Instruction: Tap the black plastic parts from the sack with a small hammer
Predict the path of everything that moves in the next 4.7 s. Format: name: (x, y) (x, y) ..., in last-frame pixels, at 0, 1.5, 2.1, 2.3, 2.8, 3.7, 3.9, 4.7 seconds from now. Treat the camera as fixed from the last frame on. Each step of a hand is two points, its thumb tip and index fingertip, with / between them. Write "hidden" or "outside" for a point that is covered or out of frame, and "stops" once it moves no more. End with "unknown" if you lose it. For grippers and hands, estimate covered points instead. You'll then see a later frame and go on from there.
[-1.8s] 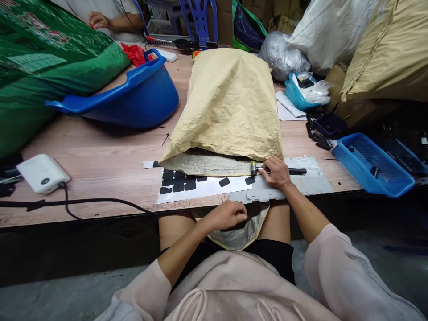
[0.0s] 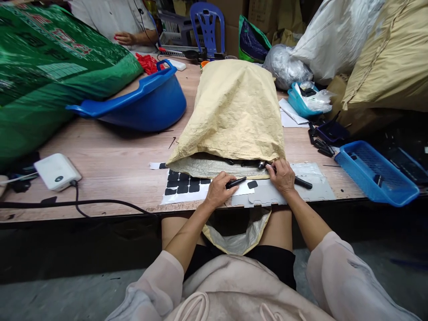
black plastic part: (235, 183) (237, 184) (252, 226) (239, 221) hidden hidden hidden hidden
black plastic part: hidden hidden hidden hidden hidden (232, 172) (238, 183) (236, 183)
left hand: (236, 186)/(237, 180) (235, 187)/(238, 183) (248, 226)/(250, 223) (239, 226)/(242, 221) (233, 184)/(238, 184) (232, 176)/(234, 173) (237, 185)/(240, 181) (237, 186)/(239, 182)
right hand: (267, 165)/(271, 169) (262, 172)/(260, 170) stops

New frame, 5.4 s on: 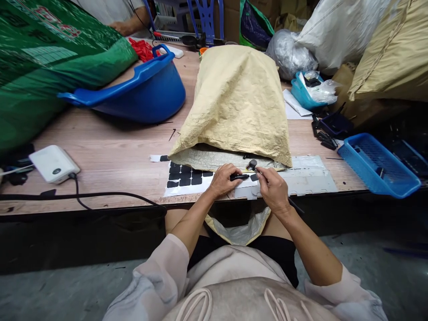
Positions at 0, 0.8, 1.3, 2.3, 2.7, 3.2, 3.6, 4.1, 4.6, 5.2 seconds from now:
small hammer with black handle: (274, 186) (280, 183) (280, 180) (286, 171) stops
black plastic part: (239, 177) (239, 177) (239, 177) (240, 178) (239, 178) (238, 171) (246, 217) hidden hidden hidden
left hand: (239, 179)/(241, 176) (237, 180)/(241, 175) (238, 178)/(241, 176) (240, 180)/(241, 177) (241, 180)/(241, 177) (241, 173)/(241, 172) (247, 218)/(247, 218) (243, 214)/(247, 210) (244, 181)/(242, 182) (233, 156)/(234, 154)
right hand: (259, 173)/(254, 167) (268, 171)/(263, 167) (267, 170)/(263, 166) (269, 168)/(265, 166) stops

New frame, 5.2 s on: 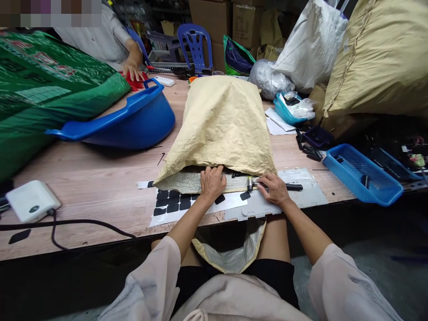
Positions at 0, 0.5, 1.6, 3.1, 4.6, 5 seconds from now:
small hammer with black handle: (274, 185) (274, 186) (275, 186) (275, 186) (256, 196) (266, 187)
left hand: (222, 176)/(224, 173) (231, 168)/(228, 171) (209, 171)/(201, 159) (225, 192)/(225, 180) (226, 191)/(227, 188) (226, 191)/(226, 188)
right hand: (258, 184)/(257, 183) (258, 184)/(256, 183) (258, 184)/(257, 182) (258, 184)/(256, 183) (240, 189)/(238, 186) (250, 181)/(248, 180)

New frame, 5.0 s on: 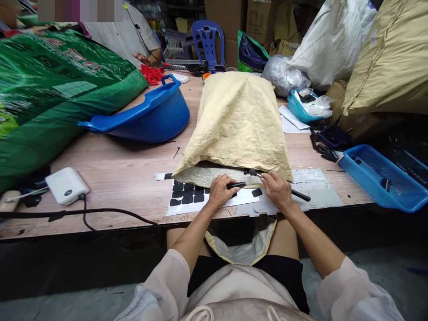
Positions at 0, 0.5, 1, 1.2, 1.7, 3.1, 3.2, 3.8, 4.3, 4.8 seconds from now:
black plastic part: (236, 185) (236, 186) (237, 185) (240, 184) (249, 218) hidden hidden hidden hidden hidden
left hand: (237, 187)/(238, 184) (236, 189)/(237, 186) (238, 188)/(238, 186) (239, 184)/(240, 181) (249, 220)/(252, 218) (215, 170)/(217, 166) (214, 166)/(217, 161) (219, 160)/(217, 160) (226, 185)/(226, 183) (234, 185)/(232, 178)

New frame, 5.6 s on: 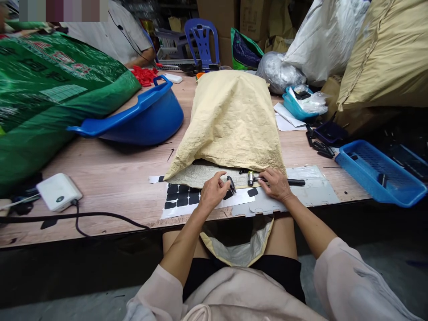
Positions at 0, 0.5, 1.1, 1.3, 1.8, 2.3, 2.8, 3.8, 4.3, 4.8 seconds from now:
small hammer with black handle: (276, 181) (276, 181) (276, 181) (275, 181) (276, 181) (275, 186) (262, 199) (279, 181) stops
black plastic part: (231, 185) (232, 184) (232, 184) (232, 184) (232, 182) (237, 183) (233, 184) (236, 183) (236, 227) hidden
left hand: (228, 181)/(227, 174) (226, 181)/(226, 165) (227, 188)/(230, 178) (227, 184)/(233, 170) (227, 188)/(233, 181) (237, 187)/(236, 183) (237, 187)/(237, 185) (234, 187)/(234, 183) (238, 234)/(240, 228) (221, 180)/(224, 178)
right hand: (259, 180)/(259, 179) (259, 180)/(259, 179) (259, 180)/(259, 179) (258, 180)/(259, 178) (260, 181)/(259, 178) (264, 179)/(259, 179) (251, 191)/(242, 181) (266, 179)/(262, 176) stops

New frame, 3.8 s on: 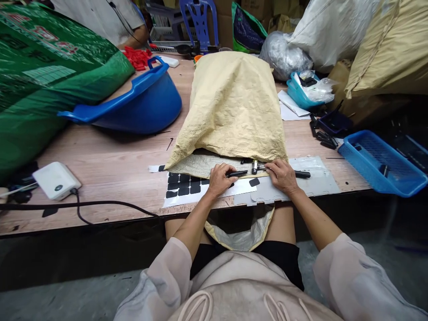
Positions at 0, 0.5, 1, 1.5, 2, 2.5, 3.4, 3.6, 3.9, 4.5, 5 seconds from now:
small hammer with black handle: (281, 171) (280, 171) (280, 171) (280, 171) (280, 171) (280, 171) (280, 171) (281, 172) (280, 171) (277, 179) (264, 190)
black plastic part: (237, 173) (236, 216) hidden hidden hidden hidden hidden hidden hidden hidden hidden
left hand: (235, 177)/(235, 173) (239, 223)/(241, 217) (222, 170)/(225, 168) (223, 154)/(221, 154) (224, 161)/(220, 157) (235, 180)/(236, 173) (237, 178)/(236, 170) (237, 177)/(237, 172) (237, 176)/(237, 172) (239, 177)/(237, 174) (239, 178)/(238, 176)
right hand: (267, 169)/(263, 166) (266, 170)/(263, 167) (266, 170)/(264, 167) (266, 170)/(264, 167) (266, 170)/(264, 167) (266, 169)/(264, 167) (267, 170)/(264, 167) (267, 170)/(263, 167) (267, 170)/(264, 167) (263, 172)/(257, 169) (252, 181)/(243, 173)

